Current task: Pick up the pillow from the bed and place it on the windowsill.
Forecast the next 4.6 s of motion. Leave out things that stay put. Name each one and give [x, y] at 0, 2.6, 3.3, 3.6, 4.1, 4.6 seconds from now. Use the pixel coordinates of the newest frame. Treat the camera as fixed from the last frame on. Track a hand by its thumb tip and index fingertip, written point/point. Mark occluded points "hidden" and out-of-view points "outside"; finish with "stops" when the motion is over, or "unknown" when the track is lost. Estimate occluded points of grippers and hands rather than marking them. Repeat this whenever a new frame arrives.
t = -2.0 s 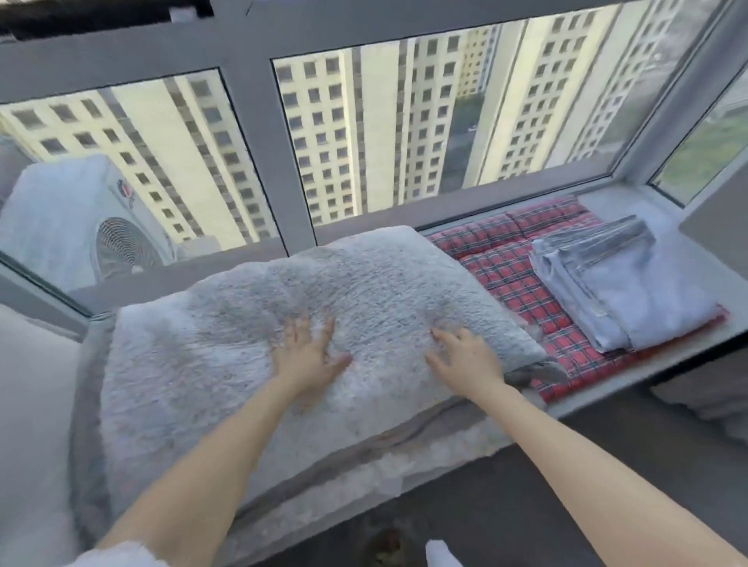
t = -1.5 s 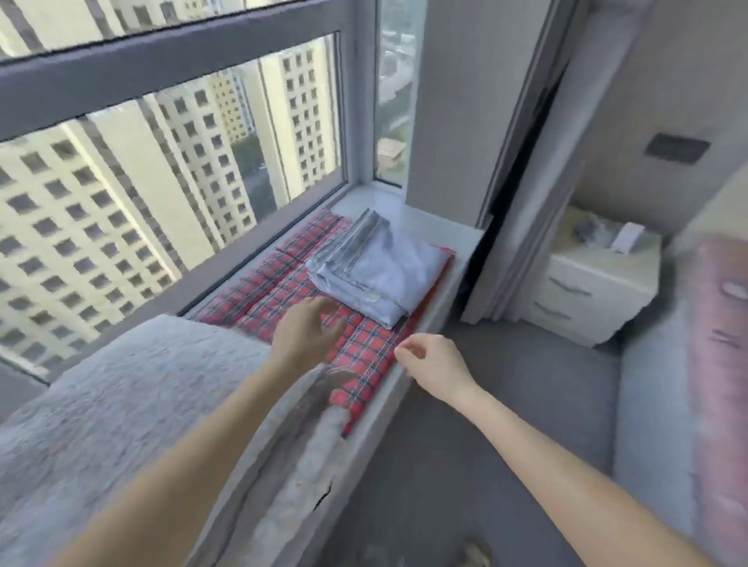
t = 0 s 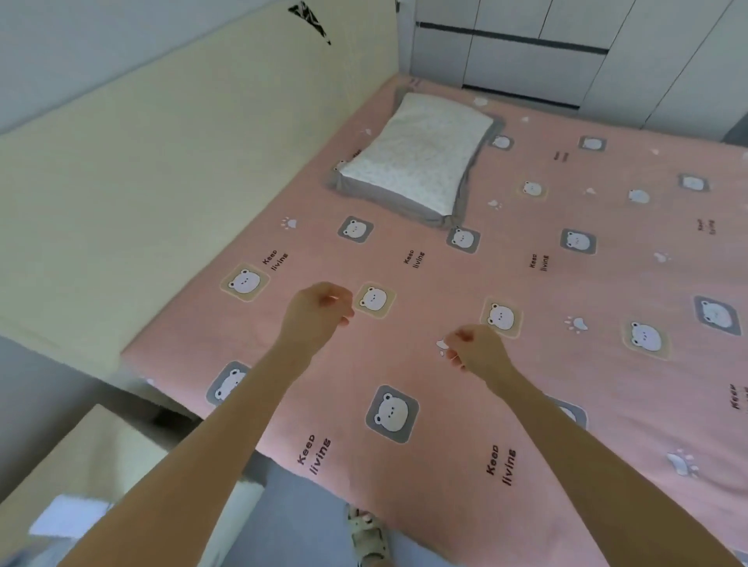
white floral pillow with gray trim: [418, 152] [405, 181] [375, 219] [353, 257] [346, 273] [361, 289]
left hand: [342, 301]/[355, 300] [386, 189]/[363, 208] [357, 246]/[332, 263] [332, 319]/[304, 333] [327, 348]/[318, 360] [333, 257]/[308, 254]
right hand: [447, 338]/[444, 350] [422, 237]/[436, 246] [409, 298]/[433, 294] [376, 288]/[408, 285] [381, 300]/[418, 300] [385, 267]/[423, 269]

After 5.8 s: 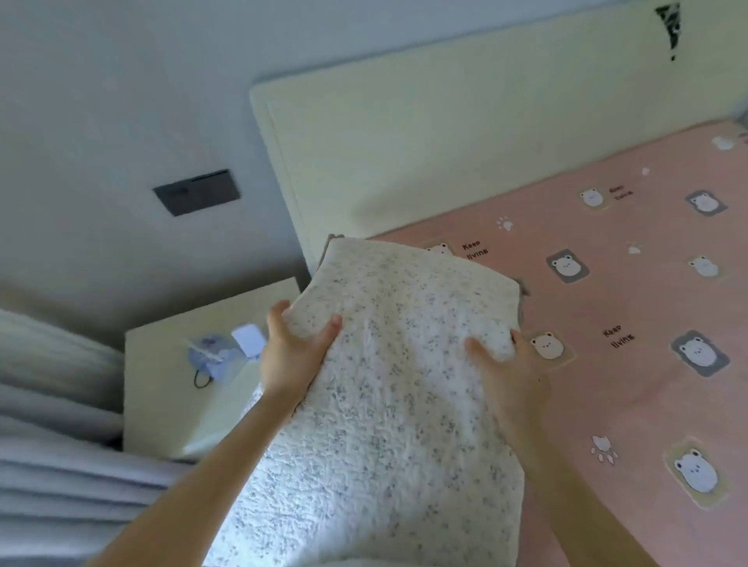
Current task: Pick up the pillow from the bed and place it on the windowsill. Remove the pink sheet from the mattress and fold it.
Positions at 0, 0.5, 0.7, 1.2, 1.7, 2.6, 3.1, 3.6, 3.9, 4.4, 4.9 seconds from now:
white floral pillow with gray trim: [392, 409] outside outside hidden hidden hidden hidden hidden hidden hidden hidden
left hand: [338, 311]/[289, 295] outside unknown
right hand: [467, 336]/[493, 331] outside outside unknown

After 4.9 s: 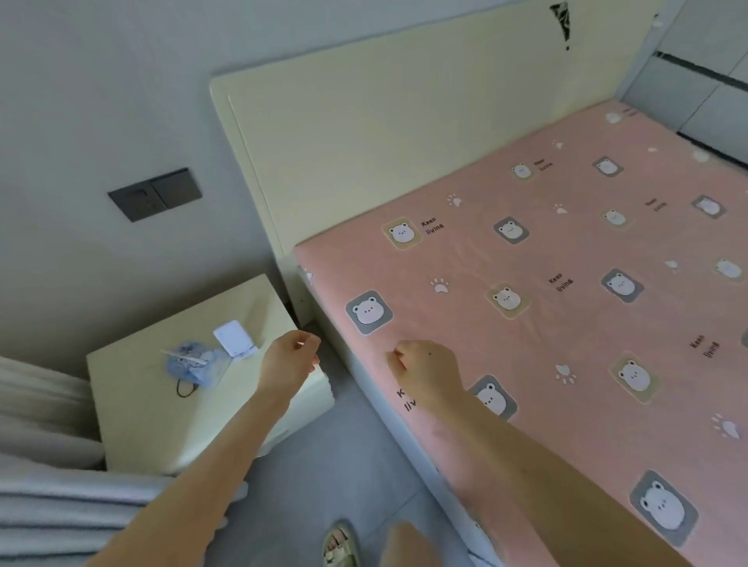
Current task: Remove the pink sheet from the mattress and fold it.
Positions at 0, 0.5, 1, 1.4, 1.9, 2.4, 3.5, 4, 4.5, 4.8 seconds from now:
pink bear-print sheet: [608, 304] [608, 304] [394, 248] [400, 249] [407, 252] [388, 221] [429, 169] [459, 144] [518, 219] [618, 339]
left hand: [311, 336]/[321, 341] [279, 267]/[287, 271] [298, 253]/[300, 262] [299, 257]/[305, 261] [303, 259]/[300, 269] [312, 245]/[308, 249] [367, 207]/[372, 193] [336, 117]/[338, 124] [277, 154]/[277, 163] [344, 205]/[355, 204]
right hand: [389, 345]/[403, 363] [323, 269]/[334, 257] [329, 295]/[341, 263] [328, 290]/[340, 260] [330, 275]/[338, 260] [318, 248]/[321, 256] [358, 187]/[376, 204] [388, 161]/[401, 179] [373, 210]/[375, 223] [436, 271]/[433, 283]

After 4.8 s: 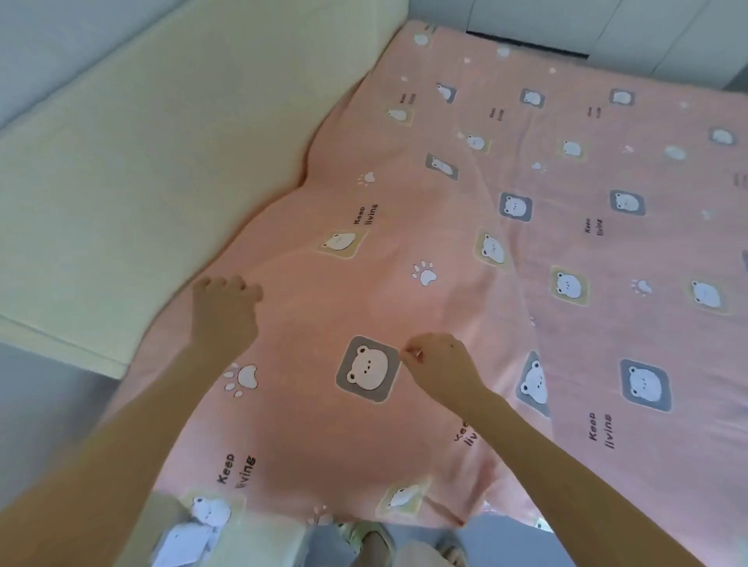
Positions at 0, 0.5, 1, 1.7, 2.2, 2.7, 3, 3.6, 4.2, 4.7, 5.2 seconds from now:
pink bear-print sheet: [526, 269] [526, 269] [526, 269] [526, 269] [526, 269] outside outside outside outside outside outside
left hand: [233, 318]/[246, 306] [703, 435]/[740, 443] outside outside outside outside outside outside outside outside outside
right hand: [407, 346]/[409, 359] outside outside outside outside outside outside outside outside outside outside

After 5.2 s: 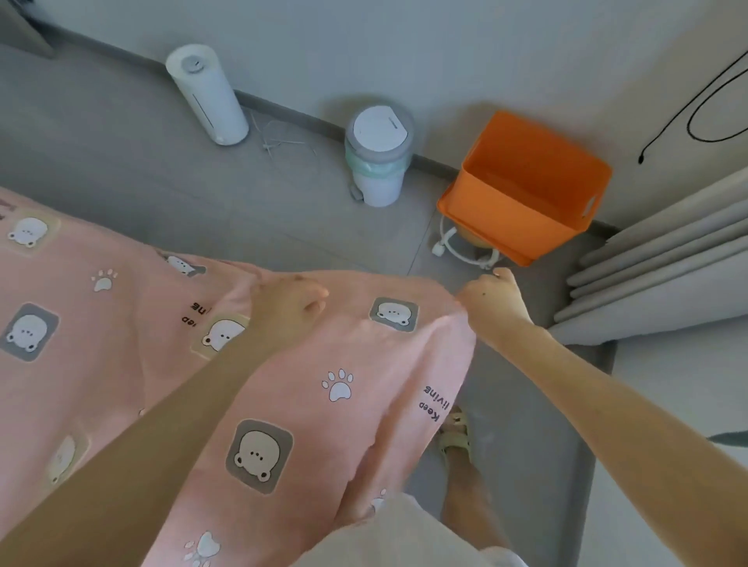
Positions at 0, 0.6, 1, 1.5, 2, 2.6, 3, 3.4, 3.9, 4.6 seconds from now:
pink bear-print sheet: [175, 374] outside outside outside outside outside outside outside outside outside
left hand: [317, 296]/[324, 290] [294, 180]/[299, 182] [130, 55]/[136, 63] outside outside outside outside outside outside outside
right hand: [476, 308]/[460, 308] [440, 168]/[443, 168] [249, 52]/[275, 40] outside outside outside outside outside outside outside

